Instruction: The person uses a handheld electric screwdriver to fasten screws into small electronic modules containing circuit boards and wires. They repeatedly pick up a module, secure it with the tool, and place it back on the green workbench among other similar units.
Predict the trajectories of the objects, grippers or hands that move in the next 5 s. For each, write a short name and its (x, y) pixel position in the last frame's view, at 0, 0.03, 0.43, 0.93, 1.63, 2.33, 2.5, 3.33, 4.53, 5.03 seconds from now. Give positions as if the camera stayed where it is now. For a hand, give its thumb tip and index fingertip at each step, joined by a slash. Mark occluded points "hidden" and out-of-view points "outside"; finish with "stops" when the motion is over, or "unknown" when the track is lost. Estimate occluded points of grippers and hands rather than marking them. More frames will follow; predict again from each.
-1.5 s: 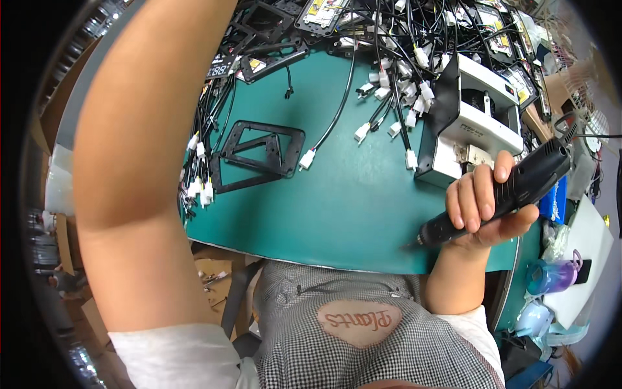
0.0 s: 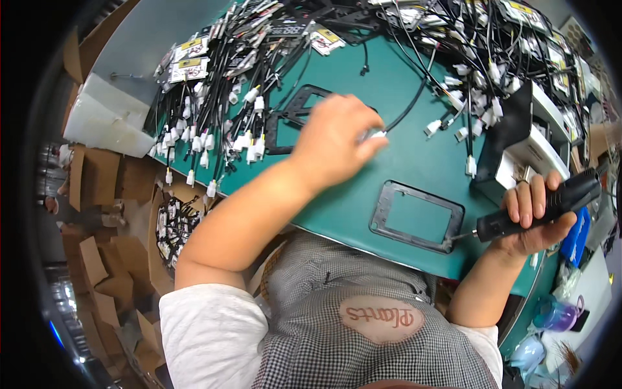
black electric screwdriver: (539, 207) (538, 207) (537, 203) (536, 201) (543, 199) (550, 193) (552, 191) (549, 210) (577, 227) (576, 223)
black plastic frame: (417, 216) (417, 216) (417, 216) (417, 216) (417, 216) (417, 216) (417, 216) (434, 214) (443, 218) (443, 218)
white circuit module with cables: (287, 29) (287, 29) (283, 29) outside (114, 62) (417, 194) (420, 192) (432, 211) stops
left hand: (379, 147)/(375, 133) (364, 127)/(360, 113) (267, 40)/(270, 16) (274, 13)/outside (143, 80)/(134, 11) (399, 210)/(407, 185) (397, 208)/(407, 189) (406, 226)/(430, 212) (412, 230)/(433, 213) unknown
right hand: (571, 219)/(551, 178) (572, 221)/(552, 179) (569, 218)/(547, 179) (565, 214)/(546, 178) (569, 206)/(553, 173) (563, 200)/(557, 177) (565, 199)/(556, 175) (584, 232)/(571, 189) (601, 260)/(598, 205) (613, 239)/(601, 197)

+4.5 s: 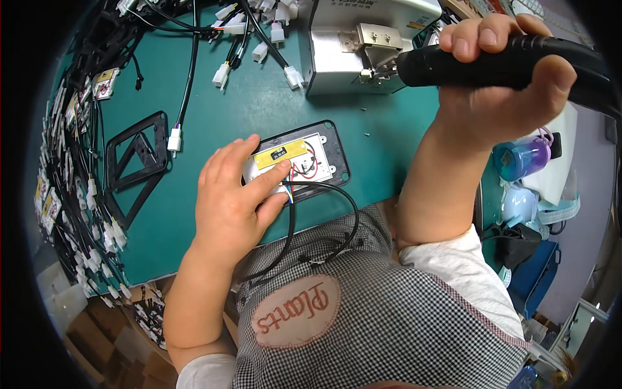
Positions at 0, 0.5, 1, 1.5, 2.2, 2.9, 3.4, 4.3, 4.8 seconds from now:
black electric screwdriver: (505, 66) (504, 62) (512, 68) (505, 63) (512, 69) (507, 64) (515, 77) (501, 103) (505, 141)
black plastic frame: (299, 162) (299, 162) (300, 162) (300, 162) (300, 162) (299, 163) (299, 161) (300, 160) (288, 168)

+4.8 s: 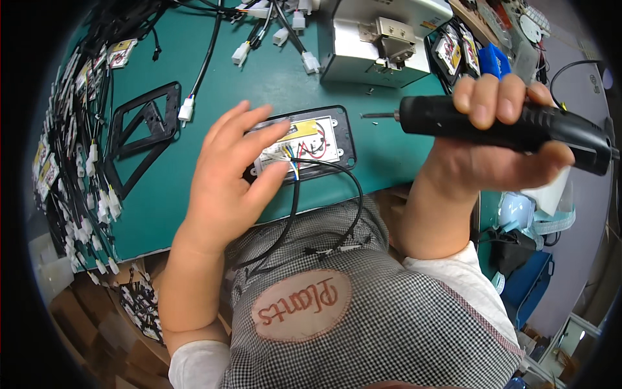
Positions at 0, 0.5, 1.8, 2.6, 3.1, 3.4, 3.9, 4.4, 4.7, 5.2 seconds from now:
black electric screwdriver: (505, 124) (493, 156) (436, 72) (505, 48) (513, 66) (499, 41) (460, 122) (448, 165) (480, 121) (511, 53)
left hand: (276, 170)/(285, 130) (334, 171)/(339, 177) (304, 168)/(305, 142) (301, 171)/(303, 140) stops
right hand: (565, 182)/(541, 94) (570, 217)/(548, 118) (405, 117)/(369, 42) (573, 53)/(521, 9) (581, 95)/(541, 27) (568, 27)/outside (520, 182)/(451, 74) (400, 237)/(374, 121) (514, 165)/(472, 79) (585, 58)/(529, 14)

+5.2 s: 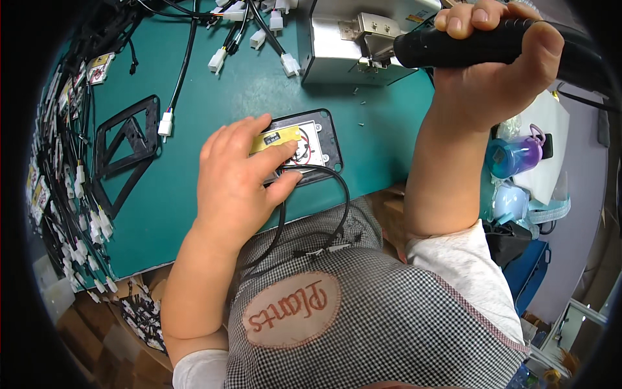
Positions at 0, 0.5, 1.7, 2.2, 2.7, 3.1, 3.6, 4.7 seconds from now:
black electric screwdriver: (505, 47) (405, 136) (283, 188) (522, 164) (376, 56) (387, 35) (372, 45) (367, 40)
black plastic frame: (294, 150) (278, 152) (268, 163) (125, 22) hidden hidden hidden hidden
white circuit module with cables: (288, 148) (275, 153) (262, 147) (158, 8) hidden hidden hidden hidden
black plastic frame: hidden hidden hidden hidden hidden (93, 50) hidden (223, 152)
left hand: (284, 178)/(287, 145) (246, 193)/(251, 145) (263, 193)/(254, 131) unknown

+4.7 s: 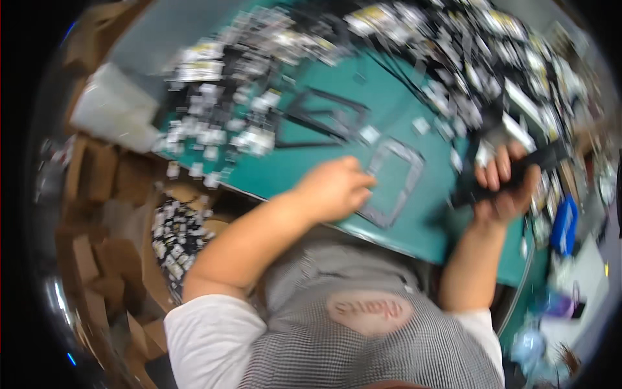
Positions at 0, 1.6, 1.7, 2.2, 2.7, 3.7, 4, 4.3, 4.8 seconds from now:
black electric screwdriver: (507, 175) (515, 178) (514, 181) (513, 178) (514, 174) (542, 206) (546, 225) (546, 223) (567, 219)
black plastic frame: (391, 183) (408, 203) (408, 203) (408, 203) (408, 203) (408, 203) (419, 205) (417, 206) (428, 213)
black plastic frame: hidden (341, 37) (360, 49) (346, 57) stops
white circuit module with cables: (327, 35) (327, 35) (327, 35) (328, 47) (326, 56) (403, 91) (434, 201) (429, 202) (439, 208)
left hand: (362, 196)/(369, 183) (356, 70)/(348, 52) (382, 77)/(374, 59) (317, 61)/(326, 43) (313, 73)/(321, 49) (345, 110)/(363, 61) (405, 221)/(424, 199) (401, 219)/(419, 199) (409, 225)/(428, 205)
right hand: (540, 175)/(517, 149) (545, 192)/(520, 162) (544, 192)/(520, 164) (542, 191)/(515, 164) (539, 188)/(513, 159) (578, 232)/(559, 178) (575, 263)/(565, 202) (576, 259)/(566, 201) (590, 252)/(585, 200)

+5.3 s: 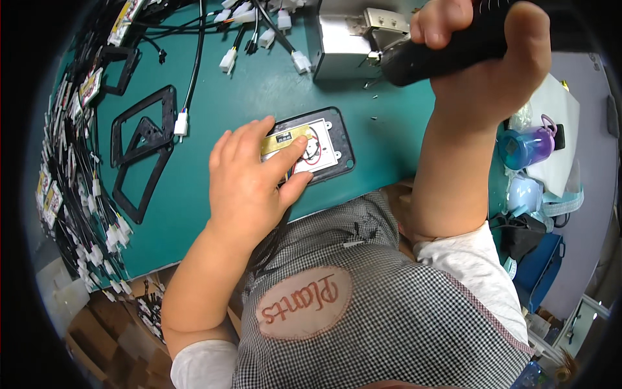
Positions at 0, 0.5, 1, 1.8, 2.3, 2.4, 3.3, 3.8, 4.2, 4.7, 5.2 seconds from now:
black electric screwdriver: (481, 41) (427, 63) (473, 62) (507, 73) (472, 89) (488, 102) (457, 111) (466, 123) (476, 115) (475, 149) (453, 117)
black plastic frame: (309, 148) (310, 147) (307, 147) (313, 145) (310, 145) (308, 145) (301, 133) (301, 133) (301, 133) (313, 141) (314, 143)
white circuit module with cables: (302, 148) (302, 149) (300, 148) (304, 146) (303, 146) (302, 146) (294, 136) (294, 136) (294, 136) (310, 141) (310, 142)
left hand: (297, 178)/(299, 142) (298, 176)/(302, 140) (297, 176)/(300, 141) (297, 175)/(301, 139) (299, 174)/(300, 140) (299, 168)/(299, 132) (318, 134)/(327, 133) (339, 163)/(341, 172) (346, 176)/(345, 169) (291, 173)/(296, 149) (275, 170)/(293, 146)
right hand: (577, 51)/outside (408, 77)/(388, 19) (518, 76)/(462, 14) (566, 88)/(516, 27) (508, 95)/(473, 49) (543, 132)/(504, 60) (580, 116)/(497, 47) (573, 113)/(516, 73) (553, 136)/(503, 60) (515, 198)/(476, 100) (458, 170)/(404, 85)

